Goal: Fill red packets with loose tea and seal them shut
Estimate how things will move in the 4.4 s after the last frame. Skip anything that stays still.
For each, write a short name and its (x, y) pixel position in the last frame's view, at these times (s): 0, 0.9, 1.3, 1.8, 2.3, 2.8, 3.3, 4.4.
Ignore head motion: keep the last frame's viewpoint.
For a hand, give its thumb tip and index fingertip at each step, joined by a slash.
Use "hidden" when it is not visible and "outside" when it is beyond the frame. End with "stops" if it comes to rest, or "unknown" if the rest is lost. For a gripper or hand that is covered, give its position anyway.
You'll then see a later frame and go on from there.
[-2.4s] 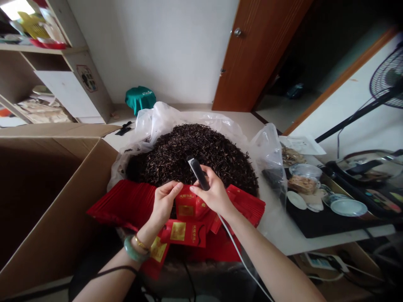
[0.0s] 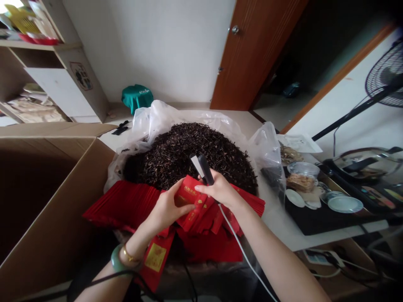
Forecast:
black handheld heat sealer: (205, 169) (201, 179) (199, 186) (194, 184) (205, 189) (216, 193) (227, 197) hidden
red packet with gold label: (190, 202) (187, 195) (185, 193) (183, 197) (188, 186) (191, 189) (191, 189) (187, 187)
left hand: (193, 203)/(186, 181) (193, 197)/(190, 185) (187, 191)/(189, 186) (183, 192)/(187, 190) (182, 189)/(183, 194) (182, 191)/(185, 176) stops
right hand: (194, 187)/(198, 179) (198, 185)/(189, 166) (191, 187)/(185, 179) (190, 187)/(189, 187) (190, 189)/(193, 194) (187, 199)/(184, 195) (187, 191)/(185, 198) (200, 175)/(181, 187)

